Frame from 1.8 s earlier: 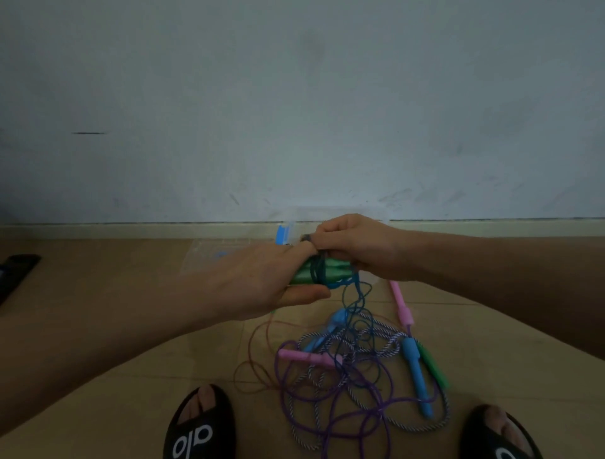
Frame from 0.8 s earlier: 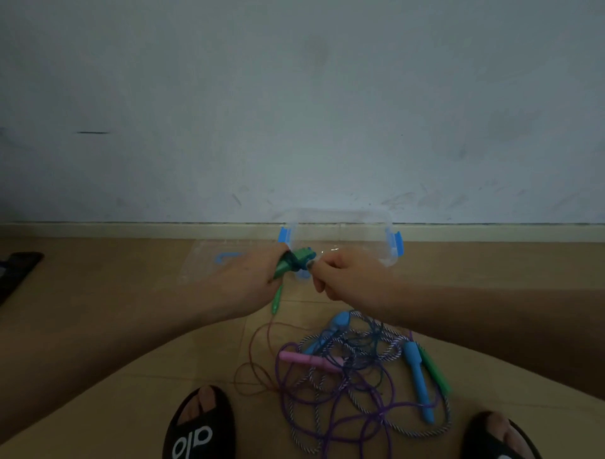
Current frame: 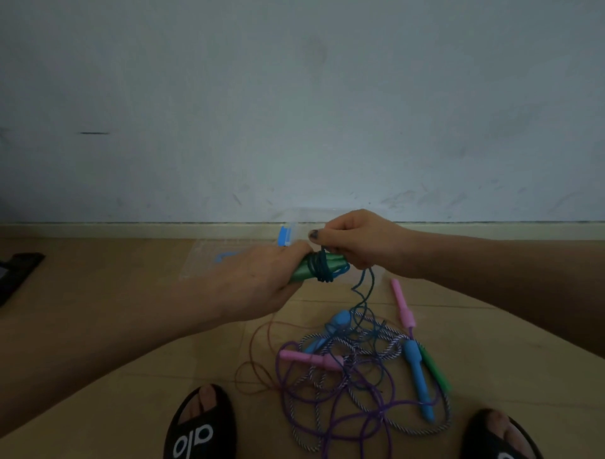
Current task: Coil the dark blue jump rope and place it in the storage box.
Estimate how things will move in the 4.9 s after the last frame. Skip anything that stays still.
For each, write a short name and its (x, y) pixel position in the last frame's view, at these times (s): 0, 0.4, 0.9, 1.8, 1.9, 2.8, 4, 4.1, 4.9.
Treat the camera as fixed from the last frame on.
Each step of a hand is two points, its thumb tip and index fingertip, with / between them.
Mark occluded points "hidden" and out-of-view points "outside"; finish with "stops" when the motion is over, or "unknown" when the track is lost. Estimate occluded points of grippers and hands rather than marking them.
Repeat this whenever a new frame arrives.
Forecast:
dark blue jump rope with green handles: (320, 266) (332, 228) (292, 273) (304, 263) (299, 270) (350, 279) (321, 279) (323, 277) (325, 270)
left hand: (307, 273)/(314, 253) (325, 240)/(317, 243) (285, 273)/(284, 270) (287, 271)/(286, 275) (289, 280)/(289, 281) (333, 279)/(330, 274) (306, 283)/(310, 265) (308, 280)/(313, 262) (310, 268)/(308, 259)
right hand: (310, 233)/(339, 249) (317, 259)/(330, 281) (293, 262)/(317, 282) (300, 270)/(329, 299) (292, 270)/(328, 290) (310, 239)/(339, 261) (298, 241)/(321, 262) (300, 238)/(322, 262) (301, 247)/(325, 270)

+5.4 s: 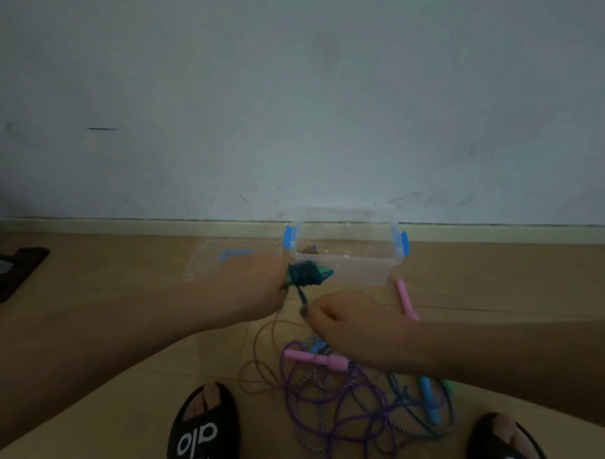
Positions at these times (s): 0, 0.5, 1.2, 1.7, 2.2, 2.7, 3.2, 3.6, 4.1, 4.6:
dark blue jump rope with green handles: (304, 274) (329, 288) (320, 261) (332, 293) (336, 261) (306, 287) (265, 258) (256, 247) (291, 278) (331, 266)
left hand: (282, 276)/(276, 283) (306, 281)/(304, 277) (310, 277)/(301, 289) (313, 290)/(304, 289) (333, 270)/(324, 282) (293, 294)/(287, 304) (255, 271)/(257, 270) (242, 257)/(237, 268) (272, 277)/(267, 280) (327, 271)/(321, 276)
right hand: (300, 304)/(331, 330) (309, 230)/(334, 255) (327, 283)/(339, 314) (305, 248)/(347, 258) (340, 266)/(351, 297) (310, 277)/(347, 289) (319, 294)/(326, 320) (343, 300)/(330, 312) (301, 248)/(333, 266) (335, 246)/(349, 271)

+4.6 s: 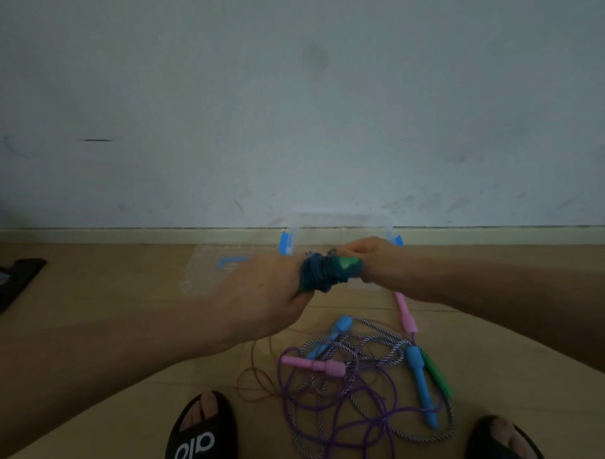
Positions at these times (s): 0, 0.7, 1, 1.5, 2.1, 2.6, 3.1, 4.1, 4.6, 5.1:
dark blue jump rope with green handles: (322, 272) (330, 292) (299, 252) (321, 308) (318, 319) (319, 321) (316, 293) (312, 291) (311, 293) (310, 285)
left hand: (318, 277)/(312, 282) (326, 291)/(322, 283) (305, 270)/(290, 284) (303, 316)/(290, 327) (309, 330)/(292, 334) (340, 339)/(305, 339) (327, 297)/(294, 323) (314, 274)/(319, 283) (311, 261)/(305, 295) (307, 251)/(306, 275)
right hand: (326, 252)/(341, 276) (330, 256)/(348, 282) (326, 270)/(327, 301) (314, 275)/(304, 259) (341, 297)/(325, 291) (336, 300)/(316, 296) (320, 265)/(315, 277) (317, 261)/(316, 275) (318, 263)/(320, 264) (331, 257)/(324, 260)

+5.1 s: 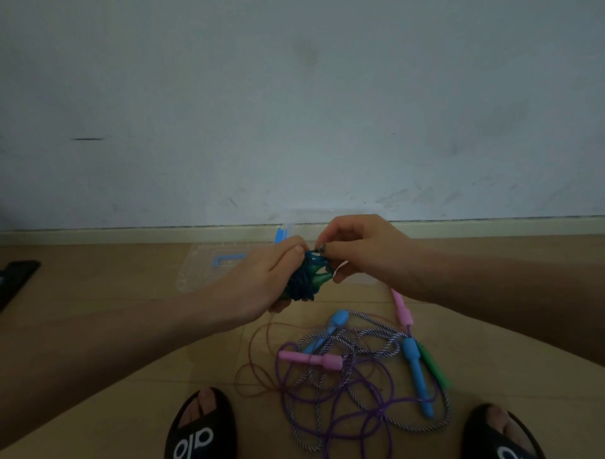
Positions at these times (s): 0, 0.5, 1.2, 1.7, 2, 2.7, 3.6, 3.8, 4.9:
dark blue jump rope with green handles: (305, 277) (300, 278) (300, 279) (301, 274) (303, 270) (305, 267) (303, 268) (304, 264) (307, 263)
left hand: (301, 243)/(301, 267) (297, 245)/(303, 269) (297, 247)/(301, 269) (297, 243)/(308, 258) (299, 236)/(317, 247) (301, 232)/(312, 245) (297, 234)/(309, 246) (298, 229)/(310, 242) (300, 224)/(309, 237)
right hand: (325, 249)/(319, 252) (325, 252)/(313, 252) (325, 252)/(315, 256) (329, 248)/(324, 250) (327, 242)/(322, 247) (325, 241)/(322, 241) (320, 247)/(321, 243) (323, 244)/(321, 235) (320, 236)/(318, 236)

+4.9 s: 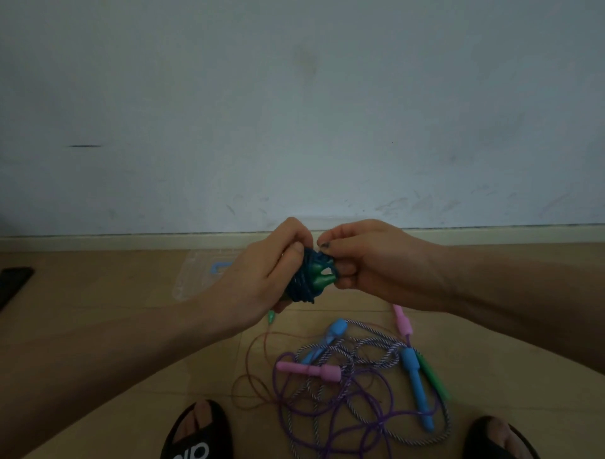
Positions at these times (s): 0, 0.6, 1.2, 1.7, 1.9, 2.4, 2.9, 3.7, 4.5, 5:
dark blue jump rope with green handles: (305, 277) (308, 280) (302, 274) (306, 271) (307, 274) (308, 262) (307, 259) (309, 262) (312, 261) (317, 234)
left hand: (299, 238)/(308, 251) (306, 239)/(316, 254) (295, 236)/(304, 253) (301, 232)/(313, 245) (303, 233)/(318, 248) (298, 228)/(309, 239) (294, 229)/(305, 241) (297, 229)/(305, 241) (304, 227)/(310, 242) (316, 222)/(327, 231)
right hand: (319, 249)/(317, 251) (325, 252)/(325, 249) (326, 254)/(319, 241) (329, 247)/(325, 235) (329, 251)/(329, 239) (330, 234)/(336, 224) (320, 237)/(324, 226) (321, 245)/(327, 230) (328, 229)/(337, 217) (313, 246)/(312, 250)

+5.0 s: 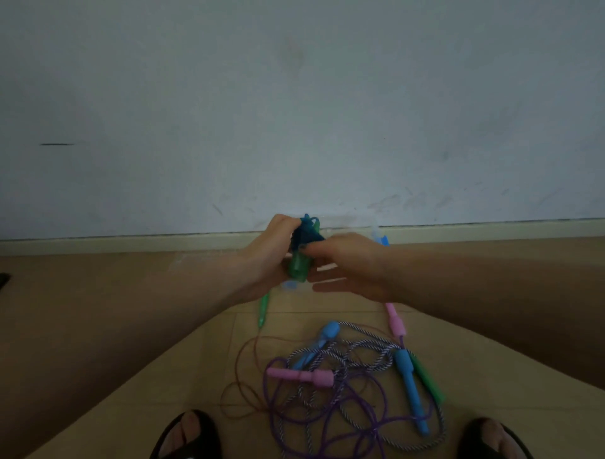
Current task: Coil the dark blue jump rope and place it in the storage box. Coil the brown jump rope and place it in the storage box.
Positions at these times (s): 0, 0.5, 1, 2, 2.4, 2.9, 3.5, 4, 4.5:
dark blue jump rope with green handles: (304, 241) (331, 225) (312, 259) (316, 265) stops
brown jump rope with green handles: (251, 377) (251, 377) (251, 377) (251, 377) (266, 359) (302, 290) (298, 256) (310, 284) (295, 298)
left hand: (303, 226)/(316, 235) (299, 231)/(292, 224) (308, 268)/(295, 270) (301, 314)/(298, 306) (305, 334)/(302, 318) (318, 265)/(303, 282) (296, 187)/(271, 219) (294, 274)/(260, 283) (299, 287)/(269, 302)
right hand: (300, 252)/(301, 256) (322, 229)/(333, 226) (309, 263)/(313, 263) (330, 337)/(331, 323) (324, 351)/(326, 342) (314, 259)/(317, 261) (333, 287)/(344, 293) (332, 293)/(348, 306) (295, 308)/(297, 315)

